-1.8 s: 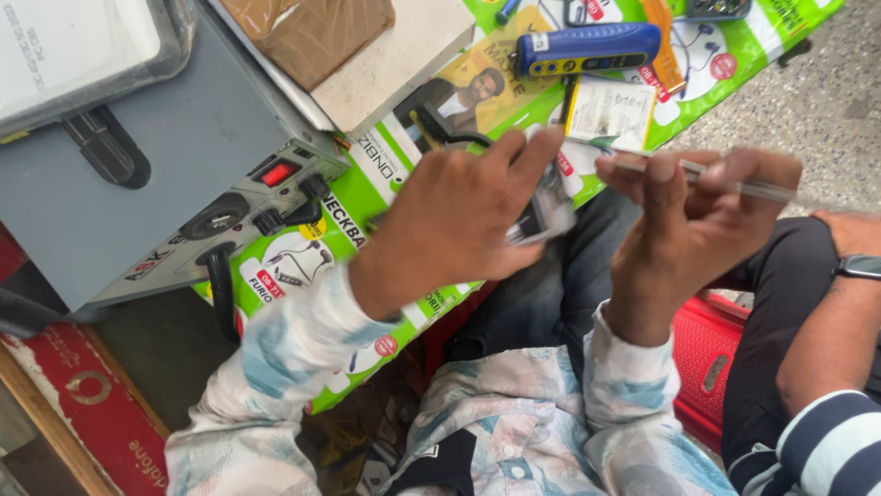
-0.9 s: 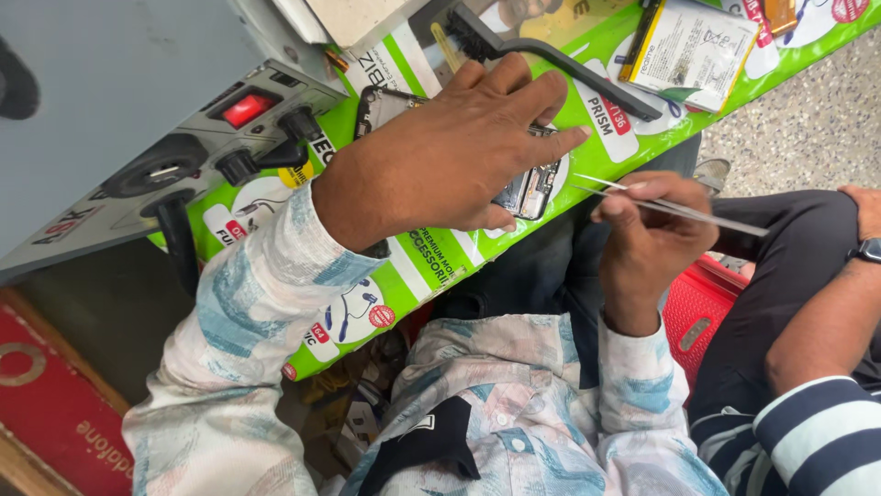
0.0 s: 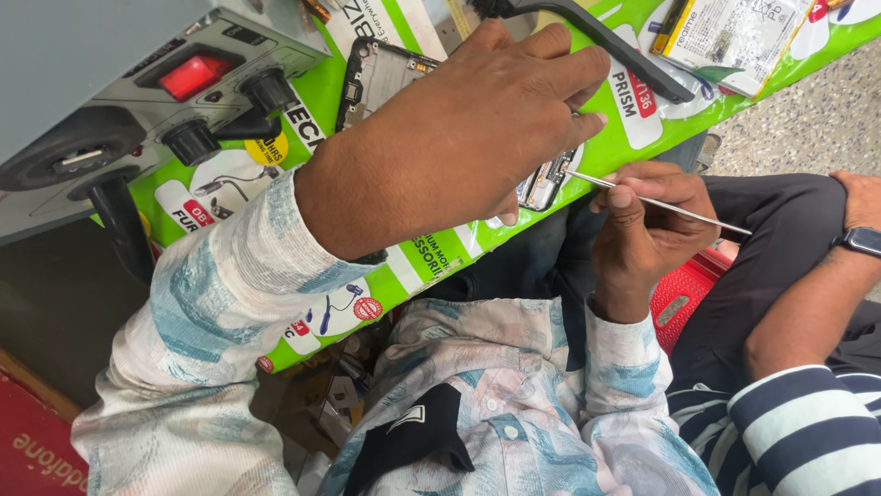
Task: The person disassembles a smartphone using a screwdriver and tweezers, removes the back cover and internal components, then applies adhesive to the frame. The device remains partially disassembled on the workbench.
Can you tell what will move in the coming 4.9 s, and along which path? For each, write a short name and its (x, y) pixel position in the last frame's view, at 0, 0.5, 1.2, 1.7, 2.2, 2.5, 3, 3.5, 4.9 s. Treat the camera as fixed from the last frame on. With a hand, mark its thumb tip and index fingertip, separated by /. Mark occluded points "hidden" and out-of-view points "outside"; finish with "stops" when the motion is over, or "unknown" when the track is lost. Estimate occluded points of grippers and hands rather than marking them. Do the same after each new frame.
left hand: (504, 203)/(589, 120) (514, 190)/(576, 130) (518, 169)/(568, 133) (513, 180)/(577, 126) (507, 181)/(572, 127) (509, 170)/(576, 123) (505, 171)/(576, 122) (507, 181)/(587, 116) (514, 173)/(592, 122)
right hand: (619, 187)/(635, 188) (622, 189)/(638, 190) (615, 189)/(632, 189) (617, 188)/(632, 188) (618, 173)/(635, 170) (617, 167)/(637, 165) (621, 173)/(639, 173) (626, 174)/(642, 177) (625, 180)/(643, 180)

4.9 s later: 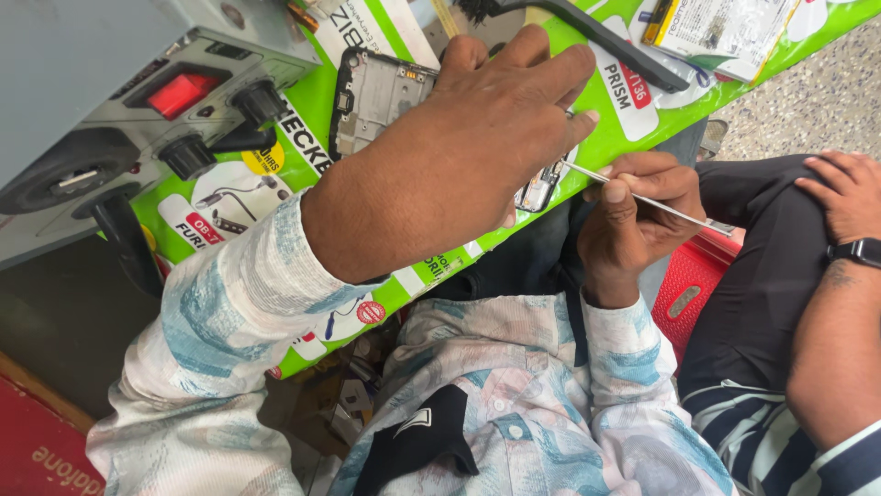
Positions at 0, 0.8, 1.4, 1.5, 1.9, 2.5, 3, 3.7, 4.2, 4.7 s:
smartphone chassis with silver and black plate: (452, 130) (455, 132) (455, 158) (457, 160) (480, 166) (606, 264) (605, 250) (575, 243) (576, 247) (572, 263)
metal tweezers: (647, 198) (654, 189) outside outside outside stops
left hand: (507, 175)/(581, 120) (508, 189)/(585, 113) (514, 225)/(589, 133) (516, 222)/(603, 109) (549, 189)/(586, 106) (704, 235)/outside (684, 231)/outside (664, 209)/(854, 86) (672, 210)/(849, 90) (673, 256)/(814, 8)
right hand: (619, 175)/(638, 175) (626, 177)/(639, 177) outside outside (763, 93)/(757, 68) (692, 199)/(706, 151) (690, 193)/(689, 191) (658, 174)/(666, 162) (657, 172)/(664, 159) (692, 201)/(676, 148)

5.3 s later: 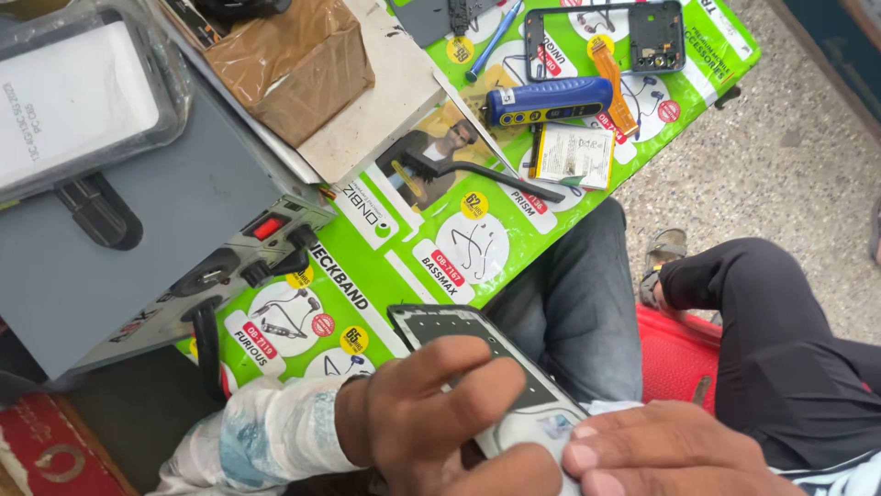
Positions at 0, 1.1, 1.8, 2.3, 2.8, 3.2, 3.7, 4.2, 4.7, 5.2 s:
smartphone chassis with silver and black plate: (502, 393) (497, 247) (494, 247) (494, 250) (490, 247) (491, 245) (489, 244) (485, 244) (479, 240) (475, 235)
left hand: (544, 395)/(552, 418) (550, 287)/(492, 270) (530, 265)/(497, 281) (551, 273)/(520, 261) (553, 299)/(496, 270) (559, 295)/(495, 261) (550, 296)/(496, 263) (528, 287)/(469, 276) (513, 273)/(472, 279) (493, 275)/(480, 283)
right hand: (559, 417)/(578, 399) (528, 297)/(550, 278) (528, 311)/(555, 290) (546, 300)/(554, 287) (558, 326)/(552, 296) (566, 315)/(554, 294) (564, 303)/(553, 294) (563, 316)/(542, 297) (568, 310)/(547, 301) (552, 308)/(551, 305)

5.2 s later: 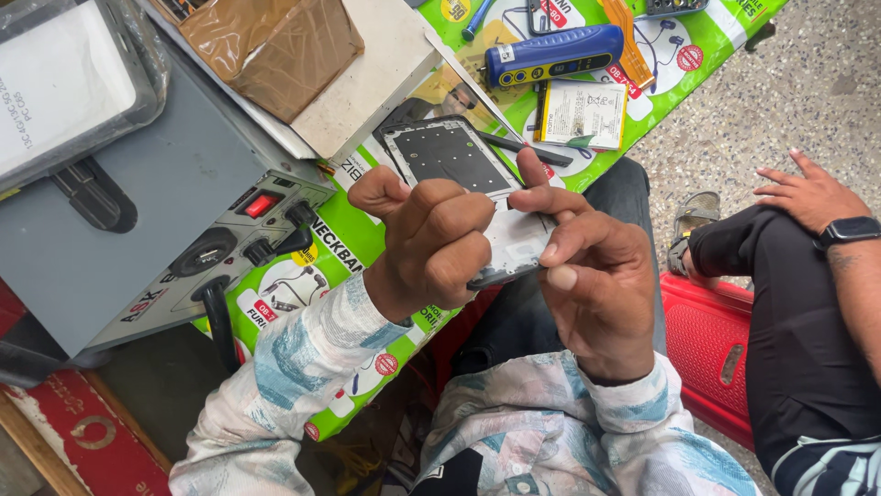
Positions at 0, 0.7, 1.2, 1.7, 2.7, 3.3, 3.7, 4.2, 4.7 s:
smartphone chassis with silver and black plate: (472, 200) (479, 203) (430, 152) (431, 151) (422, 207) (429, 228) (418, 224) (447, 230) (448, 227)
left hand: (494, 242)/(477, 251) (542, 250)/(478, 239) (345, 118)/(338, 101) (367, 117)/(358, 108) (377, 250)/(318, 165) (422, 291)/(336, 195) (410, 278)/(332, 188) (461, 285)/(360, 203) (462, 281)/(364, 199)
right hand: (557, 276)/(556, 273) (559, 278)/(554, 254) (564, 220)/(567, 183) (562, 207)/(573, 182) (569, 248)/(518, 205) (543, 248)/(524, 216) (550, 240)/(519, 214) (540, 246)/(527, 207) (547, 237)/(529, 202)

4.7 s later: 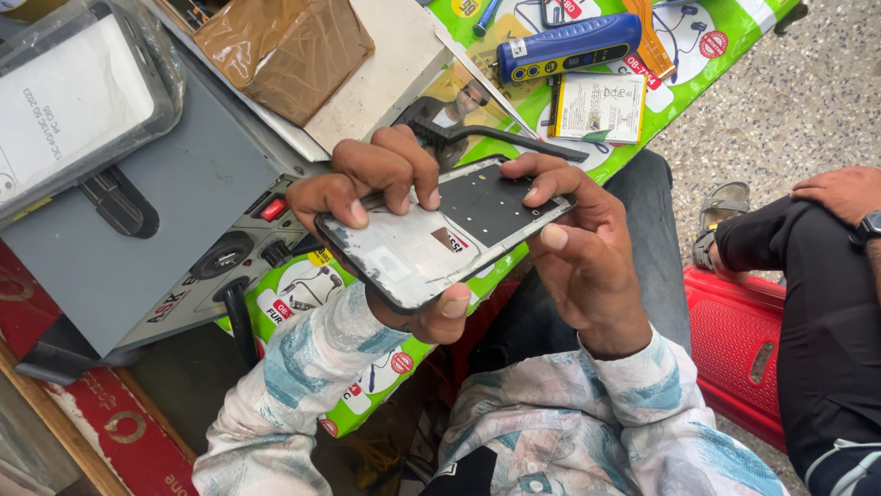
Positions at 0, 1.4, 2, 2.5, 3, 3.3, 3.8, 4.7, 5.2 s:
smartphone chassis with silver and black plate: (447, 229) (435, 220) (456, 194) (442, 198) (495, 223) (505, 222) (514, 226) (508, 184) (501, 188)
left hand: (457, 286)/(357, 203) (429, 279)/(345, 176) (330, 238)/(353, 124) (283, 192)/(394, 90) (432, 190)/(495, 116) (468, 202)/(511, 124) (490, 214)/(498, 133) (430, 175)/(373, 106) (430, 183)/(370, 117)
right hand: (553, 237)/(535, 199) (578, 175)/(544, 145) (563, 208)/(597, 115) (576, 198)/(580, 194) (519, 178)/(569, 218) (532, 179)/(540, 177) (588, 165)/(593, 172) (637, 201)/(694, 139) (617, 208)/(683, 133)

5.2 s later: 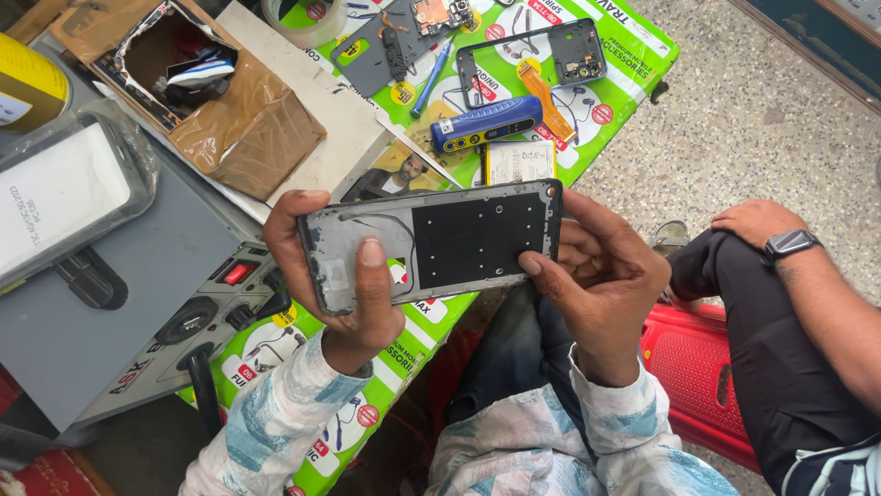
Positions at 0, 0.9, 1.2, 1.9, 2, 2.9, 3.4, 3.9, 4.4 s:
smartphone chassis with silver and black plate: (429, 247) (447, 293) (466, 302) (465, 308) (457, 308) (501, 311) (497, 302) (415, 272) (413, 256)
left hand: (370, 248)/(318, 202) (413, 314)/(363, 302) (436, 329)/(394, 337) (437, 331)/(403, 337) (434, 328)/(395, 329) (482, 366)/(465, 395) (475, 360)/(453, 376) (358, 278)/(304, 231) (349, 251)/(302, 200)
right hand: (529, 253)/(566, 192) (561, 221)/(554, 213) (563, 220)/(555, 213) (561, 220)/(551, 218) (558, 224)/(555, 219) (551, 225)/(543, 225) (553, 222)/(538, 217) (558, 264)/(562, 221) (550, 268)/(558, 225)

